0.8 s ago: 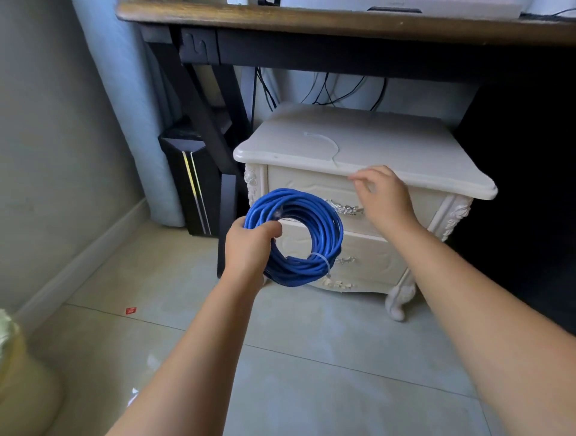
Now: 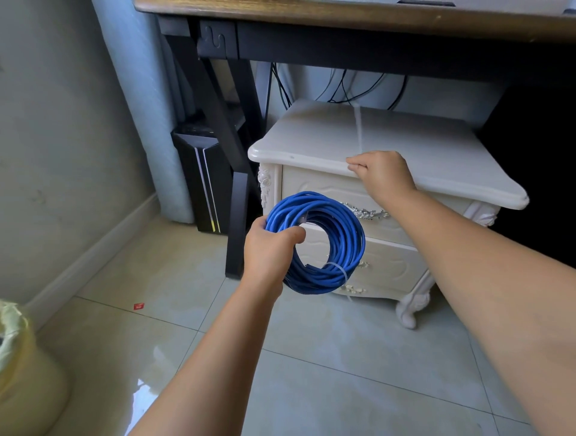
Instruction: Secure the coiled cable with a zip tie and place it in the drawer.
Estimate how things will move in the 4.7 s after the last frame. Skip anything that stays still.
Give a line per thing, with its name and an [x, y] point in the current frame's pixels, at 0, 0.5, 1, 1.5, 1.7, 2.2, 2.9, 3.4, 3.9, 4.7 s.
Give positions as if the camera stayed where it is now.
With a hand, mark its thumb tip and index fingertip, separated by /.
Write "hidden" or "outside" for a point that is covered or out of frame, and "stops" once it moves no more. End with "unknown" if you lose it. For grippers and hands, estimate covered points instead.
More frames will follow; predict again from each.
coiled blue cable: [315, 243] [316, 251] [367, 282] [407, 293] [419, 298] [394, 297] [389, 307] [395, 301] [396, 315] [398, 315]
white zip tie: [358, 128] [382, 231] [402, 294] [419, 292] [419, 290] [449, 285] [437, 279] [429, 273] [426, 281] [425, 291]
left hand: [300, 236]/[290, 223] [301, 246]/[295, 236] [351, 273]/[343, 259] [388, 288]/[392, 276] [401, 288]/[406, 278] [361, 255]/[392, 270] [388, 247]/[385, 255] [421, 280]/[381, 232] [417, 298]/[395, 240] [421, 309]/[413, 257]
right hand: [351, 166]/[349, 159] [436, 184]/[415, 184] [428, 253]/[406, 253] [422, 270]/[403, 272] [419, 273]/[405, 273] [418, 274]/[424, 271] [415, 277]/[410, 279] [420, 269]/[418, 263] [412, 275]/[409, 276] [408, 273]/[406, 277]

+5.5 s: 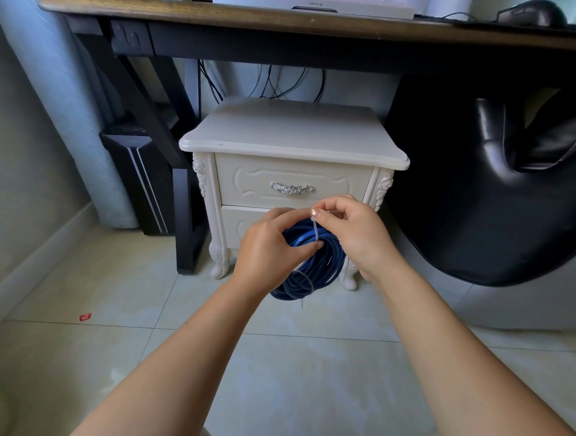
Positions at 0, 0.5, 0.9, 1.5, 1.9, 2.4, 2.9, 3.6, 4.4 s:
coiled blue cable: [308, 255] [300, 261] [300, 260] [287, 227] [245, 210] [244, 202] [270, 197] [299, 188] [300, 181]
white zip tie: [315, 227] [306, 227] [298, 222] [269, 198] [220, 188] [217, 181] [240, 171] [282, 173] [283, 167]
white drawer with silver handle: [292, 185] [292, 185] [292, 185] [292, 185] [293, 185] [291, 198] [288, 225] stops
left hand: [321, 242]/[317, 209] [314, 236]/[309, 210] [309, 231]/[298, 210] [273, 224]/[262, 207] [229, 211]/[223, 203] [226, 204]/[220, 197] [250, 192]/[245, 192] [286, 175]/[282, 183] [291, 201]/[285, 180]
right hand: [311, 209]/[310, 210] [308, 211]/[305, 214] [318, 205]/[320, 190] [307, 202]/[309, 194] [294, 207]/[291, 182] [295, 208]/[287, 211] [314, 163]/[301, 170] [320, 181]/[316, 189] [306, 201]/[307, 183]

